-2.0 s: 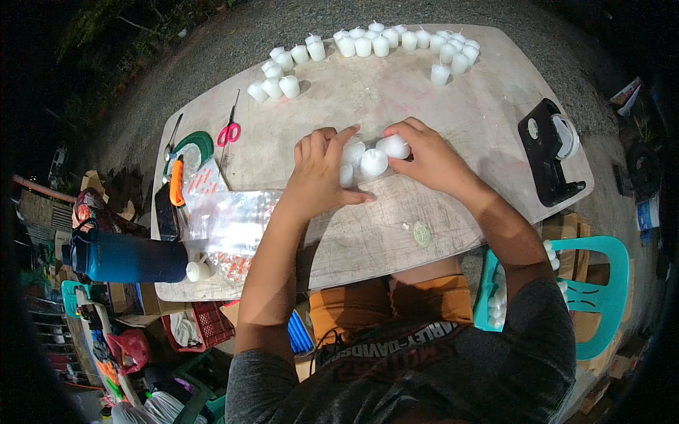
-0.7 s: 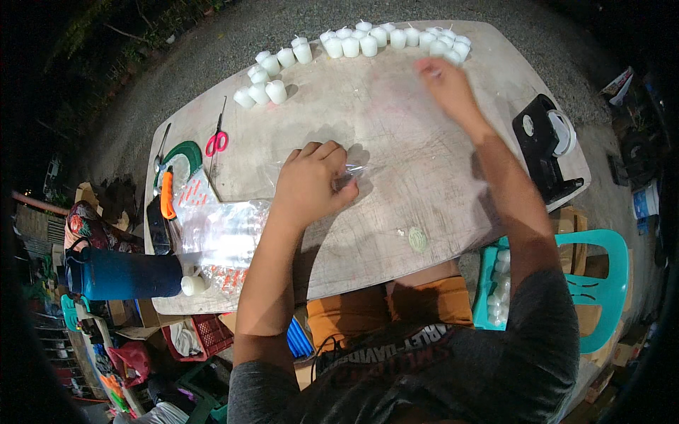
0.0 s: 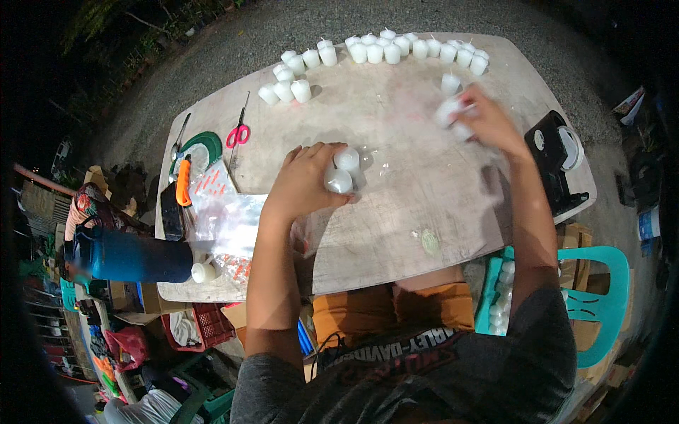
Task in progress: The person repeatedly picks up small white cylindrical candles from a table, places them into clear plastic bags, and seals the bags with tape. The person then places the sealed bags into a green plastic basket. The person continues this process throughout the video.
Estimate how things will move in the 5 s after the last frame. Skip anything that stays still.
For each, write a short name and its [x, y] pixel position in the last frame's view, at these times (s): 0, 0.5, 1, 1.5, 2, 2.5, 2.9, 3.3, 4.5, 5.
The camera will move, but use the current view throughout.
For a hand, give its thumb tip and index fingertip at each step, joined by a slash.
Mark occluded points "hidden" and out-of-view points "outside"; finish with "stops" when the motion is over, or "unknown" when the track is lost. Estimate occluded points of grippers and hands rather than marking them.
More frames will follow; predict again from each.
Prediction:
clear plastic bag of candles: [337, 172] [346, 172] [354, 174] [354, 176] [347, 181] [361, 185] [352, 182] [365, 197] [385, 159] [393, 156]
pair of white candles: [455, 119] [385, 176] [369, 172] [367, 174] [358, 181] [371, 184] [367, 180] [371, 193] hidden hidden
left hand: [348, 200]/[344, 146] [360, 200]/[350, 148] [367, 203]/[358, 152] [368, 201]/[369, 150] [347, 212]/[351, 153] [366, 209]/[380, 166] [353, 212]/[358, 149] [361, 222]/[372, 172] [397, 182]/[374, 140] [405, 160]/[390, 130]
right hand: [455, 115]/[462, 104] [407, 187]/[391, 163] [390, 171]/[384, 155] [389, 170]/[382, 149] [378, 177]/[371, 163] [379, 177]/[379, 155] [375, 176]/[367, 159] [379, 177]/[383, 174] [404, 153]/[399, 134] [409, 159]/[418, 145]

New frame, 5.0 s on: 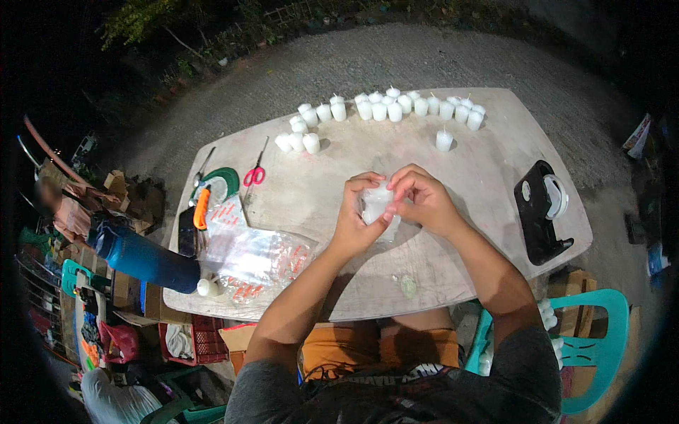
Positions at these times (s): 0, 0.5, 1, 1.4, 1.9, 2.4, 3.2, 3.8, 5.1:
clear plastic bag of candles: [377, 207] [373, 215] [437, 238] [457, 255] [451, 271] [456, 260] [452, 256] [458, 257] [474, 266]
strip of clear tape: hidden hidden [567, 203] [559, 262] [527, 252] [474, 236] hidden hidden hidden
left hand: [389, 210]/[375, 184] [368, 202]/[360, 197] [433, 217]/[428, 215] [460, 236]/[454, 233] [461, 238]/[455, 237] [461, 238]/[451, 241] [462, 277]/[457, 221] [456, 245]/[453, 242] [470, 222]/[474, 236]
right hand: [390, 210]/[398, 197] [467, 190]/[489, 170] [573, 204]/[574, 195] [563, 256]/[563, 254] [458, 279]/[469, 264] [480, 230]/[487, 231] [474, 247]/[471, 235] [521, 223]/[528, 216] [561, 255]/[556, 255]

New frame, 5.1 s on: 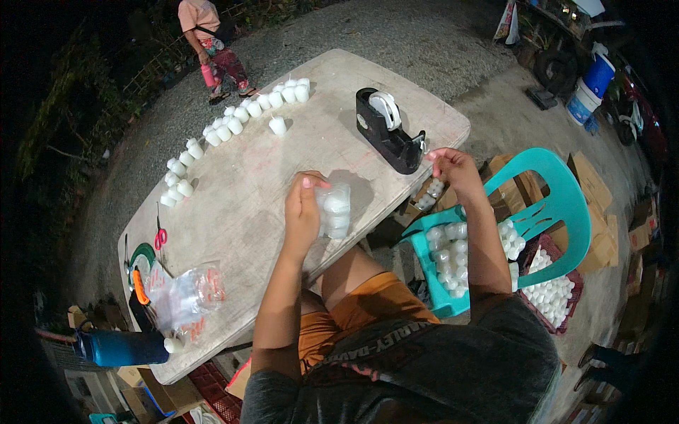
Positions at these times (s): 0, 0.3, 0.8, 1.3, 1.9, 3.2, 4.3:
clear plastic bag of candles: [335, 209] [338, 210] [322, 215] [326, 224] [305, 223] [296, 224] [295, 225]
strip of clear tape: [425, 153] [425, 161] hidden hidden [316, 200] hidden [285, 209]
left hand: [305, 178]/[321, 186] [317, 188]/[328, 189] [350, 237]/[318, 199] [348, 230]/[325, 207] [316, 226]/[300, 217] [294, 207]/[290, 206] [286, 218]/[283, 219]
right hand: [434, 153]/[430, 156] [414, 164]/[418, 160] [351, 233]/[344, 205] [345, 224]/[344, 201] [314, 208]/[316, 182] [298, 199]/[312, 182] [291, 202]/[291, 201]

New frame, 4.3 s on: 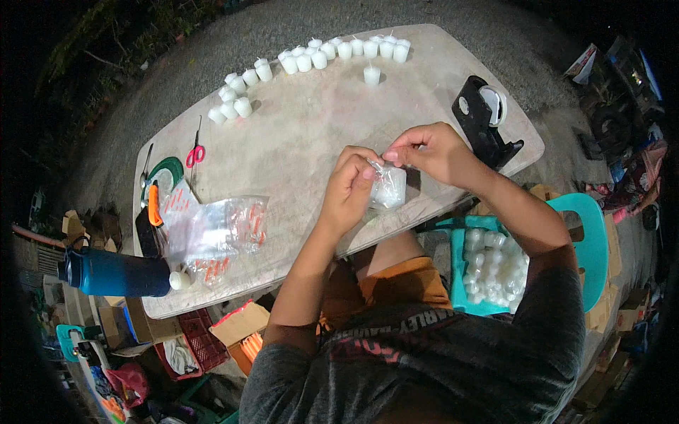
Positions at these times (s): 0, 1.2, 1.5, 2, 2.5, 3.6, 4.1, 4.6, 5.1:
clear plastic bag of candles: [386, 184] [299, 250] [192, 296] [181, 315] [331, 290] [388, 283] [383, 312] [386, 321] [386, 326]
left hand: [380, 174]/[374, 174] [286, 293]/[275, 214] [183, 343]/[180, 274] [186, 358]/[163, 298] [348, 314]/[282, 250] [381, 273]/[367, 237] [395, 335]/[384, 253] [398, 320]/[393, 282] [400, 319]/[391, 303]
right hand: [392, 159]/[389, 158] [361, 240]/[359, 205] [352, 290]/[359, 248] [346, 285]/[354, 246] [353, 310]/[344, 290] [421, 263]/[396, 243] [404, 321]/[408, 308] [397, 309]/[396, 297] [389, 326]/[391, 315]

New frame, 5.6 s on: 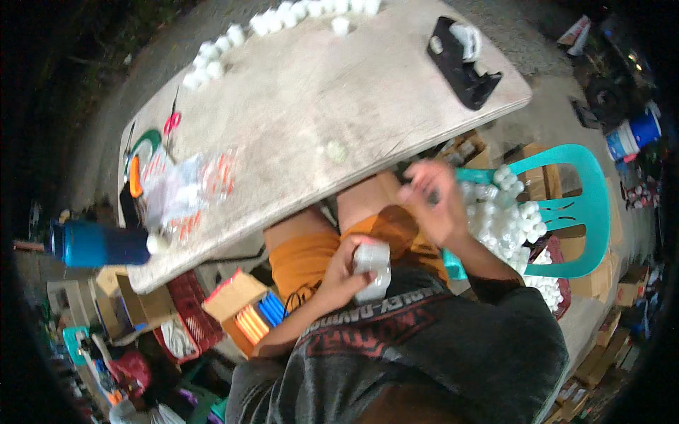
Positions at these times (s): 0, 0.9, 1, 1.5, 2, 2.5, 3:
clear plastic bag of candles: [371, 270] [377, 261] [374, 262] [377, 261] [379, 268] [364, 246] [389, 241]
strip of clear tape: hidden [476, 60] [491, 49] [420, 208] [375, 231] hidden hidden
left hand: [373, 271]/[374, 243] [374, 242]/[379, 234] [371, 240]/[376, 232] [378, 229]/[385, 226] [389, 259]/[371, 212] [376, 264]/[373, 225] [399, 258]/[402, 222]
right hand: [414, 193]/[425, 178] [488, 58]/[481, 63] [505, 53]/[492, 56] [451, 236]/[454, 225] [381, 240]/[382, 217] [406, 187]/[398, 184] [389, 250]/[392, 207]

